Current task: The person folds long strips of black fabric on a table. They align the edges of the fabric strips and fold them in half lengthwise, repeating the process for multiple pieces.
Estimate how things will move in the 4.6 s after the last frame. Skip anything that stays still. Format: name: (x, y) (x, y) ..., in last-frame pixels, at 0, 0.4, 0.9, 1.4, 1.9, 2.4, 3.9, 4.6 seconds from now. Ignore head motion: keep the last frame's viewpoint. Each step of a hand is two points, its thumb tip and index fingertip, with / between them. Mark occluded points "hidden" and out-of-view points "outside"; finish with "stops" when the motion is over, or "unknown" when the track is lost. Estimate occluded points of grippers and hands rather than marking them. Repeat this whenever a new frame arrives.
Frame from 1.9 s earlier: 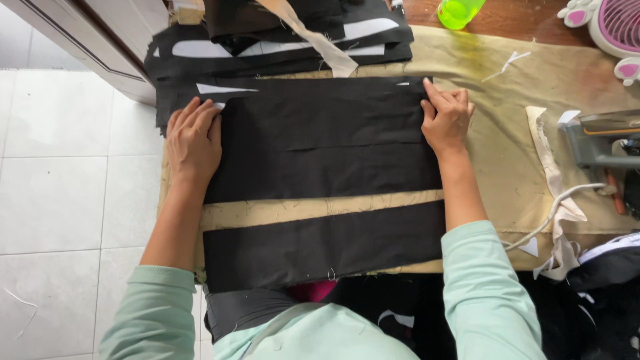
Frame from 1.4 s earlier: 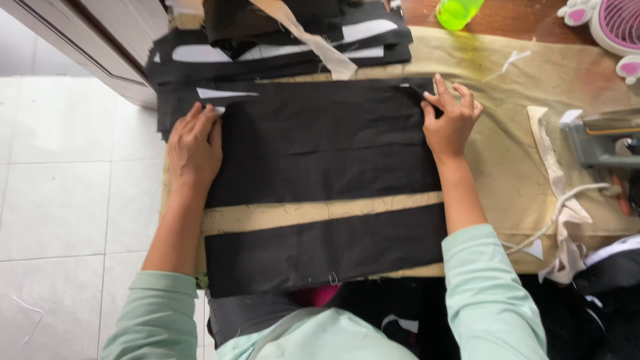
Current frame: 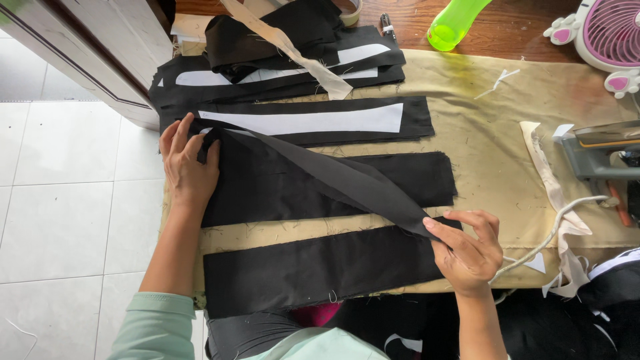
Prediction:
long black fabric strip: (322, 172) (317, 180) (318, 185) (312, 235) (315, 254) (326, 186) (318, 187) (318, 187)
left hand: (216, 147)/(205, 142) (212, 148)/(205, 143) (200, 144)/(192, 147) (153, 234)/(145, 229) (161, 247)/(154, 240) (216, 184)/(205, 178) (227, 306)/(221, 291) (224, 316)/(222, 307)
right hand: (430, 223)/(427, 232) (435, 232)/(439, 242) (448, 239)/(467, 240) (511, 244)/(509, 260) (495, 255)/(526, 248) (440, 164)/(459, 160) (447, 241)/(453, 230) (453, 240)/(465, 244)

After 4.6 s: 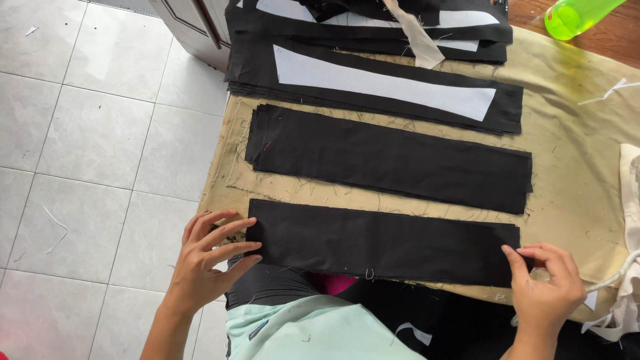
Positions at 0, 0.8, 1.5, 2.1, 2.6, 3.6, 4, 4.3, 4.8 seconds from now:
long black fabric strip: (382, 246) (393, 237) (392, 233) stops
left hand: (261, 261)/(262, 252) (351, 262)/(380, 259) (377, 237)/(418, 255) (393, 258)/(418, 256) (389, 269)/(420, 260) (393, 271)/(419, 258) (382, 247)/(419, 253) (383, 246)/(418, 252) (398, 280)/(422, 255)
right hand: (509, 250)/(522, 257) (478, 267)/(484, 272) (413, 304)/(405, 303) (415, 308)/(405, 306) (421, 311)/(408, 309) (418, 311)/(408, 310) (420, 307)/(413, 309) (420, 309)/(411, 310) (419, 312)/(411, 312)

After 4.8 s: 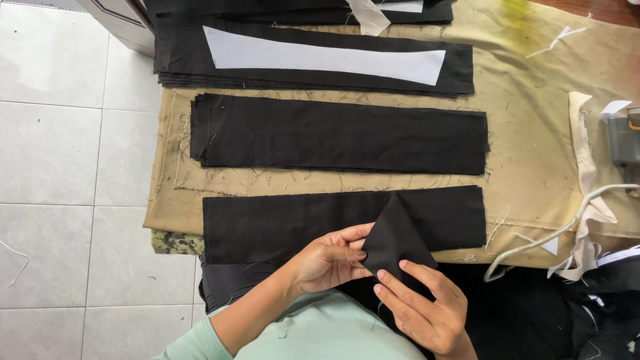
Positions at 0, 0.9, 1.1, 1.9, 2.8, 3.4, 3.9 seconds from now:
long black fabric strip: (343, 215) (405, 256) (410, 259) (329, 81) (323, 80) (323, 81) (323, 75)
black fabric strip with white interfacing: (324, 59) (324, 59) (324, 59) (324, 59) (324, 59) (324, 49) (321, 42)
left hand: (366, 261)/(388, 232) (391, 262)/(399, 225) (353, 244)/(353, 240) (220, 57)/(217, 47) (206, 69)/(197, 59) stops
right hand: (385, 290)/(379, 292) (521, 336)/(502, 297) (591, 270)/(593, 258) (441, 79)/(456, 71) (440, 78)/(455, 66) (439, 83)/(448, 66) (451, 93)/(455, 91)

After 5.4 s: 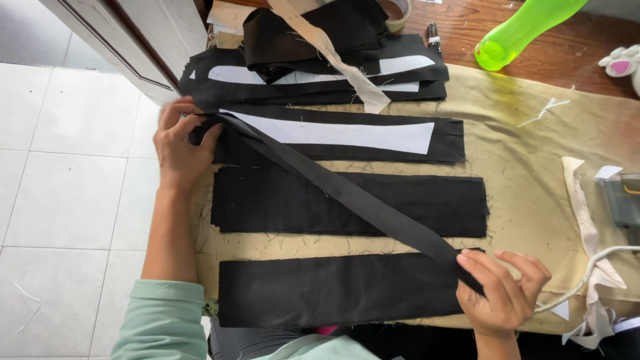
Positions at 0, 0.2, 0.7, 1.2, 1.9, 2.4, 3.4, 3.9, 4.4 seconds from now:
long black fabric strip: (335, 187) (335, 195) (334, 225) (336, 237) (346, 213) (350, 205) (402, 228) (421, 249) (433, 260)
black fabric strip with white interfacing: (332, 182) (333, 191) (331, 201) (339, 209) hidden hidden hidden hidden hidden
left hand: (219, 127)/(209, 128) (203, 137)/(194, 123) (178, 193)/(167, 190) (196, 213)/(183, 189) (217, 199)/(210, 183) (215, 191)/(207, 192) (254, 229)/(237, 231) (267, 337)/(273, 322) outside
right hand: (462, 275)/(460, 265) (479, 246)/(487, 249) (511, 254)/(519, 258) (507, 253)/(512, 264) (476, 226)/(485, 226) (494, 222)/(509, 223) (567, 234)/(584, 239) (610, 211)/(602, 209) (636, 169)/(630, 165)

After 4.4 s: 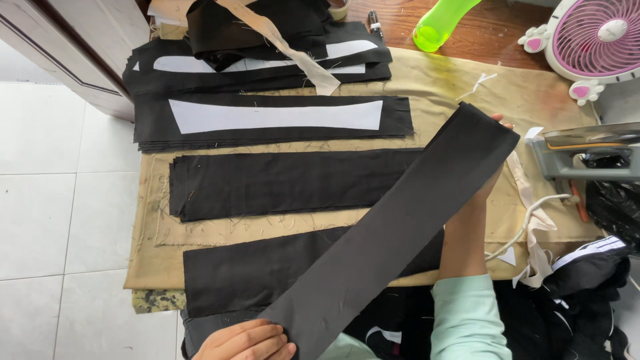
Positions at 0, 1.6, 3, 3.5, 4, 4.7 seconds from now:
long black fabric strip: (392, 232) (377, 238) (313, 227) (314, 185) (309, 187) (309, 187)
long black fabric strip: (285, 265) (285, 265) (285, 265) (285, 265) (285, 265) (316, 281)
left hand: outside/(298, 349) (230, 314)/(247, 298) (167, 235)/(166, 234) (191, 179)/(175, 193) (180, 235)/(173, 224) (202, 268)/(201, 264)

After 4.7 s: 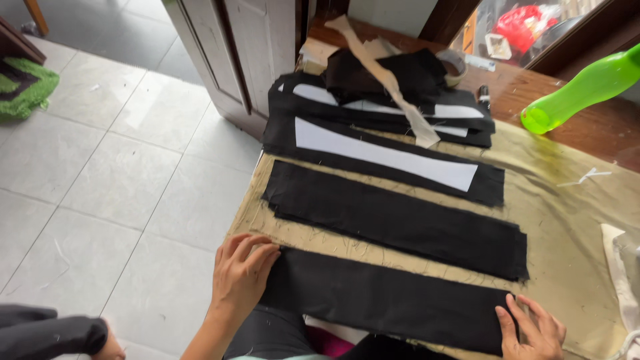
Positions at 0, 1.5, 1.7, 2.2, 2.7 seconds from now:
long black fabric strip: (385, 303) (431, 281) (433, 279) (422, 281) (413, 284)
left hand: (278, 259)/(278, 255) (266, 242)/(259, 240) (266, 241)/(260, 242) (269, 239)/(267, 243) (257, 250)/(273, 236)
right hand: (505, 310)/(514, 303) (558, 308)/(584, 296) (562, 309)/(588, 297) (572, 311)/(597, 299) (568, 308)/(574, 301)

